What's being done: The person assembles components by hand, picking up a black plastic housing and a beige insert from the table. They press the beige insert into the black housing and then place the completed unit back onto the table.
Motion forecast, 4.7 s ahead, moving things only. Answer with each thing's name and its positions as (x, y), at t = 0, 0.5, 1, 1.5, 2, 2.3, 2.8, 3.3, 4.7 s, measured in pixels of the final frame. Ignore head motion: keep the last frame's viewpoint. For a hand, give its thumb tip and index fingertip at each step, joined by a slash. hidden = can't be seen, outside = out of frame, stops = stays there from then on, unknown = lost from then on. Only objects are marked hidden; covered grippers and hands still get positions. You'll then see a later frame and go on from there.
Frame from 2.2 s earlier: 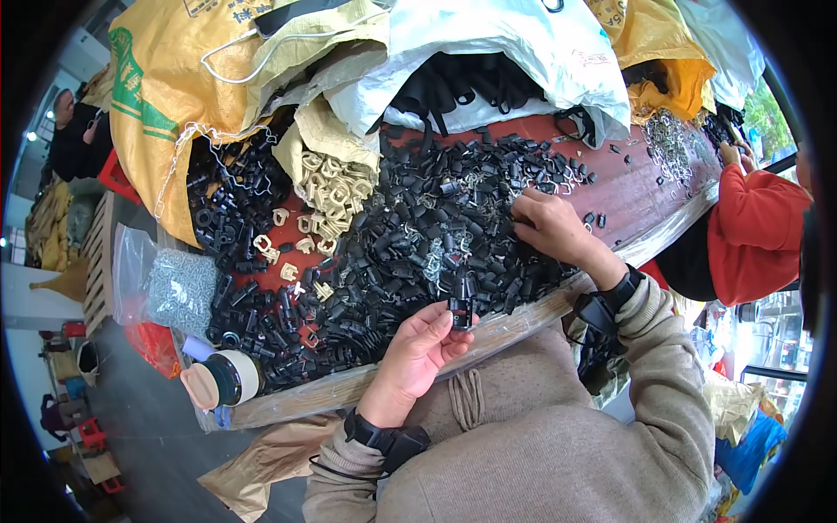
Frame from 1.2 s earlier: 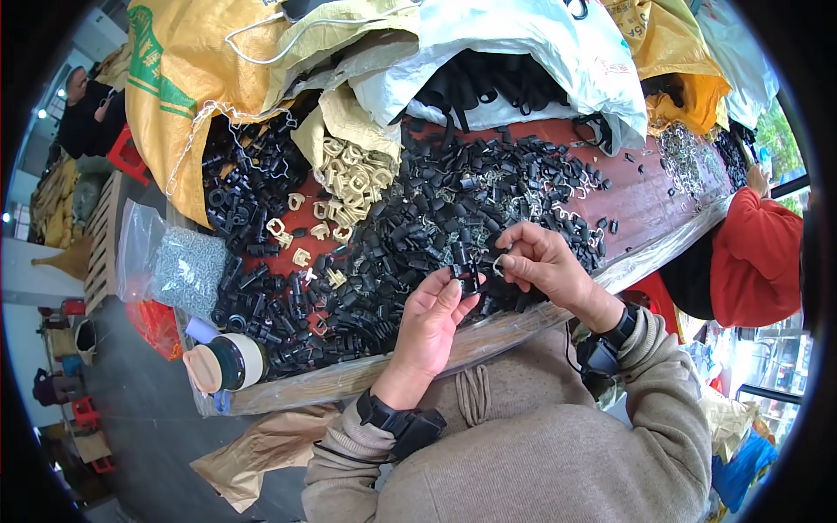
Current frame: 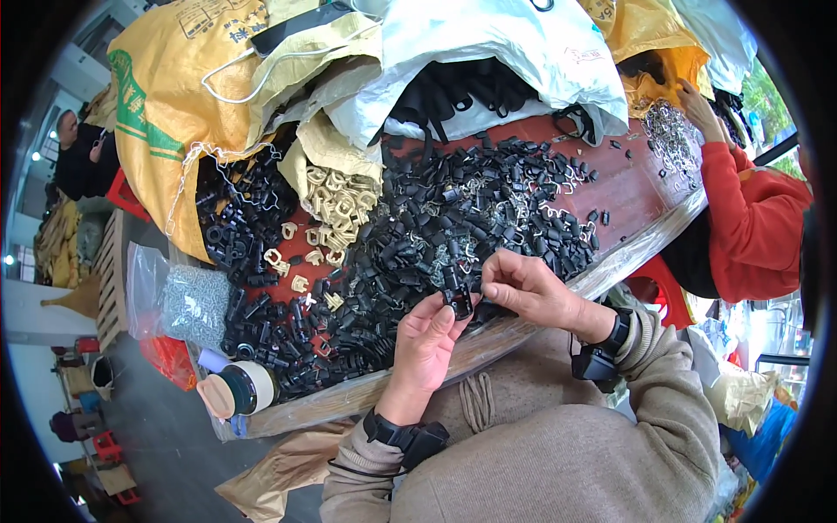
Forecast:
black plastic housing: (458, 294) (465, 298) (473, 305) (478, 316) (339, 293) (339, 281) (419, 286) (427, 296) (459, 313)
beige plastic insert: hidden hidden hidden hidden hidden hidden (434, 314) (444, 313) (459, 308)
left hand: (445, 310)/(456, 294) (451, 313)/(461, 295) (457, 315)/(471, 301) (469, 319)/(479, 305) (353, 306)/(330, 286) (346, 295)/(332, 279) (416, 297)/(420, 281) (414, 299)/(429, 290) (441, 312)/(452, 307)
right hand: (486, 286)/(490, 287) (491, 293)/(496, 289) (491, 313)/(491, 307) (497, 327)/(497, 319) (484, 315)/(480, 278) (485, 308)/(482, 288) (446, 322)/(440, 299) (456, 325)/(452, 310) (461, 297)/(470, 300)

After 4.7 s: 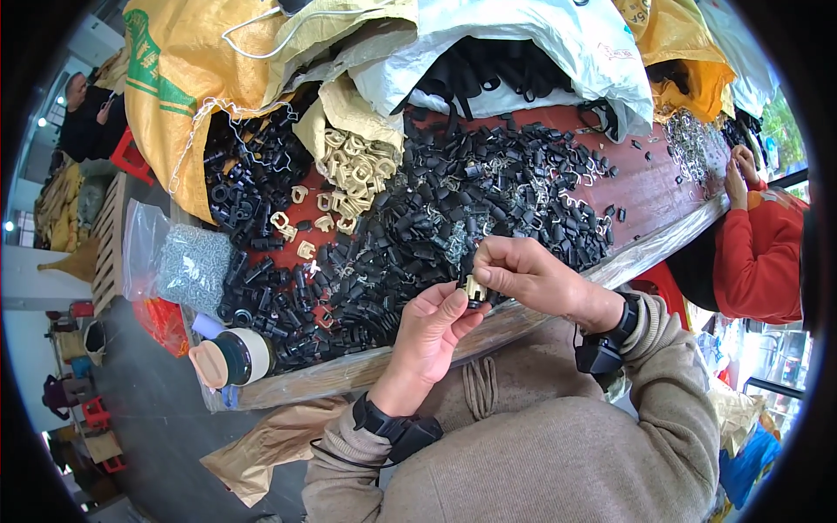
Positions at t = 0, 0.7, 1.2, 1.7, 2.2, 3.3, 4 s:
black plastic housing: (473, 293) (432, 270) (439, 266) (453, 267) (470, 283) (457, 290) (484, 281)
beige plastic insert: (475, 288) (433, 280) (442, 276) (456, 274) (465, 280) (462, 296) (472, 284)
small black plastic button: hidden hidden (489, 234) (473, 276) (475, 275) hidden hidden
black tubular handle with strap: hidden hidden hidden hidden hidden (520, 83) (530, 273)
left hand: (456, 291)/(466, 287) (419, 283)/(433, 275) (430, 278)/(438, 271) (445, 278)/(449, 270) (460, 287)/(465, 277) (451, 294)/(458, 276) (469, 283)/(475, 267)
right hand: (478, 276)/(486, 281) (476, 233)/(478, 217) (489, 233)/(485, 227) (485, 274)/(476, 266) (481, 287)/(477, 267) (517, 94)/(520, 75) (533, 274)/(517, 249)

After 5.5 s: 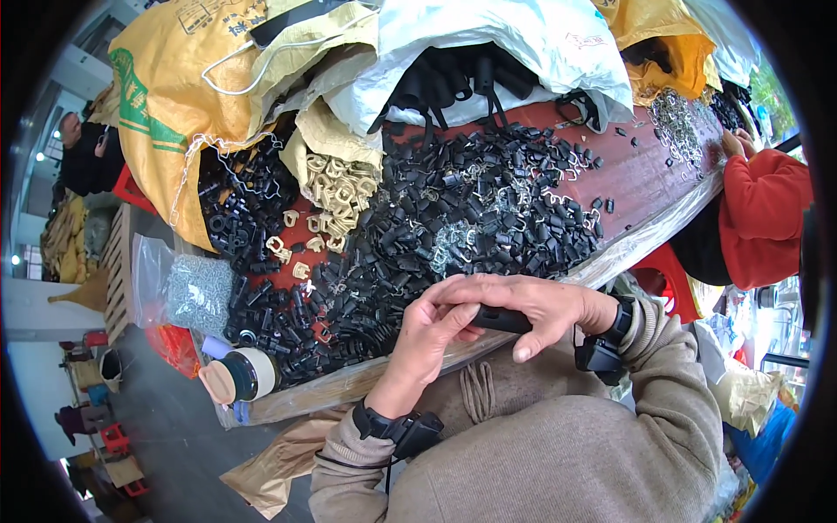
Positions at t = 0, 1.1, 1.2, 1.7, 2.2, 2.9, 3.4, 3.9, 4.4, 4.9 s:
black plastic housing: hidden hidden hidden hidden hidden (316, 267) (456, 281) (475, 289) (485, 290) (488, 308)
left hand: (471, 303)/(468, 278) (269, 242)/(249, 227) (261, 241)/(240, 228) (276, 246)/(258, 230) (286, 239)/(269, 235) (301, 249)/(303, 239) (422, 266)/(449, 264) (456, 283)/(476, 282) (470, 297)/(485, 286) (486, 312)/(493, 296)
right hand: (518, 353)/(457, 298) (639, 256)/(643, 244) (624, 246)/(628, 232) (553, 292)/(552, 277) (600, 217)/(600, 211) (589, 215)/(595, 211) (524, 256)/(519, 266) (498, 290)/(498, 287) (500, 310)/(500, 303) (502, 317)/(507, 312)

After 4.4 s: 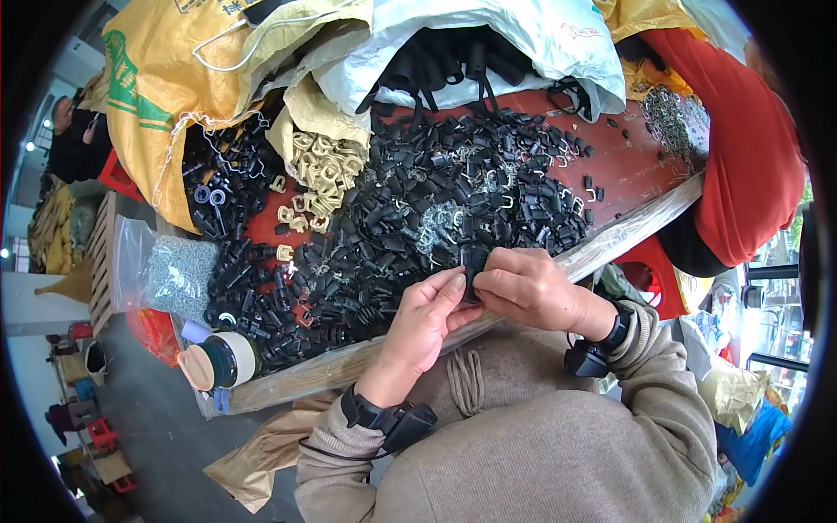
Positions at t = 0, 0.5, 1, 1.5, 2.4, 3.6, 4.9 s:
black plastic housing: (472, 272) (475, 291) (423, 262) (442, 253) (444, 252) (458, 271) (360, 237)
U-shaped metal clip: hidden hidden hidden (493, 217) (481, 259) (463, 289) hidden
left hand: (457, 279)/(472, 268) (473, 295)/(480, 280) (415, 274)/(427, 263) (431, 265)/(442, 253) (434, 271)/(445, 253) (436, 284)/(455, 275) (349, 258)/(362, 242)
right hand: (488, 293)/(488, 285) (490, 300)/(495, 294) (513, 203)/(514, 195) (503, 213)/(495, 222) (484, 251)/(487, 253) (474, 286)/(488, 271) (381, 210)/(400, 224)

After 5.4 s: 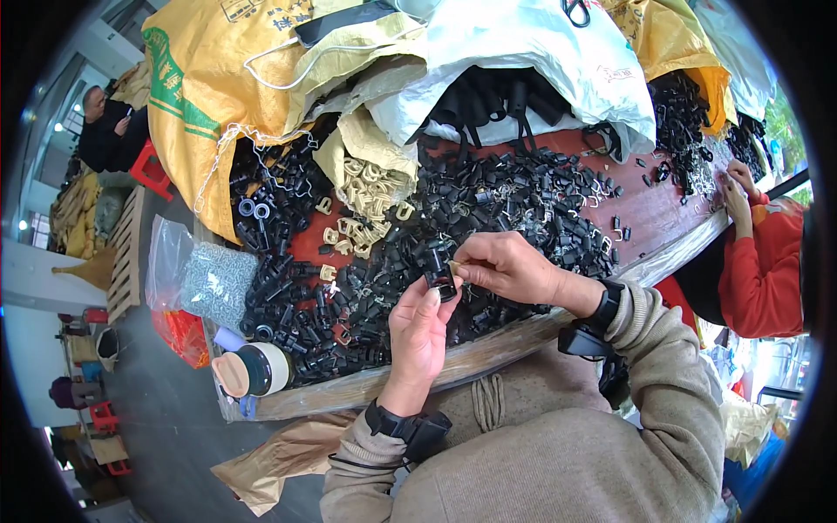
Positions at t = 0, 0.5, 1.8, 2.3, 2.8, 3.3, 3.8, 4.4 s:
black plastic housing: (439, 273) (455, 291) (466, 278) (463, 278) (483, 301) (466, 305) (473, 295) (498, 302)
beige plastic insert: (454, 268) (461, 299) (469, 290) (466, 289) (477, 298) (470, 305) (477, 299) (491, 299)
small black plastic button: hidden hidden (494, 266) (485, 283) (488, 293) hidden hidden hidden
black tubular handle with strap: hidden hidden hidden hidden (547, 105) (547, 105) (535, 107) (542, 274)
left hand: (429, 292)/(436, 272) (445, 302)/(453, 284) (461, 295)/(466, 282) (460, 293)/(464, 279) (471, 297)/(485, 291) (456, 302)/(475, 299) (464, 295)/(474, 288) (483, 299)/(487, 280)
right hand: (461, 267)/(466, 266) (466, 295)/(468, 292) (502, 265)/(489, 252) (496, 285)/(485, 271) (492, 305)/(488, 284) (532, 170)/(532, 151) (531, 120)/(544, 100) (547, 295)/(536, 251)

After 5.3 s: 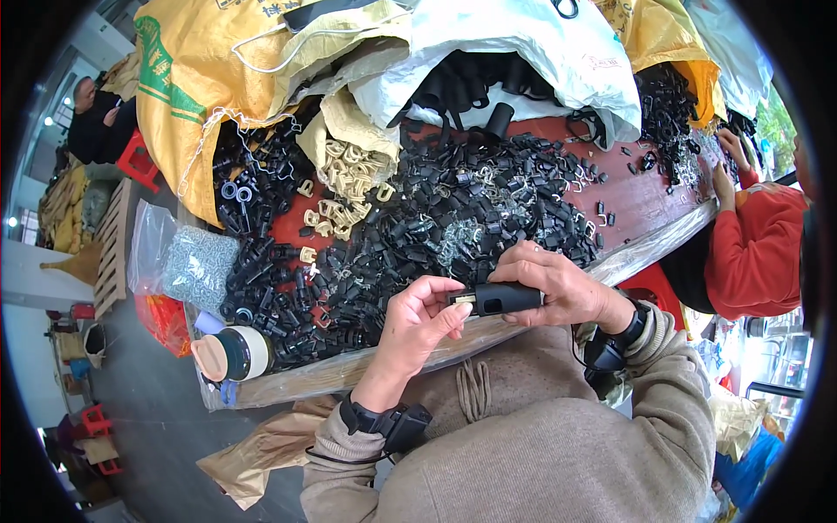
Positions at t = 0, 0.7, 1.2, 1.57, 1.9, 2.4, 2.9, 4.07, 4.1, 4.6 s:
black tubular handle with strap: (506, 298) (499, 309) (562, 299) (671, 301) hidden hidden hidden hidden hidden hidden
black plastic housing: hidden hidden hidden hidden hidden hidden hidden (402, 301) (404, 299) (468, 271)
left hand: (467, 305)/(462, 288) (468, 304)/(469, 288) (460, 302)/(455, 273) (302, 288)/(276, 271) (295, 297)/(280, 280) (290, 295)/(284, 281) (312, 299)/(316, 271) (424, 305)/(418, 294) (427, 305)/(421, 295) (485, 272)/(482, 260)
right hand: (513, 317)/(498, 277) (510, 347)/(473, 286) (585, 347)/(543, 275) (669, 291)/(669, 280) (646, 299)/(651, 282) (507, 225)/(511, 221) (485, 230)/(486, 218) (515, 227)/(517, 221) (514, 226)/(518, 222) (499, 253)/(503, 263)

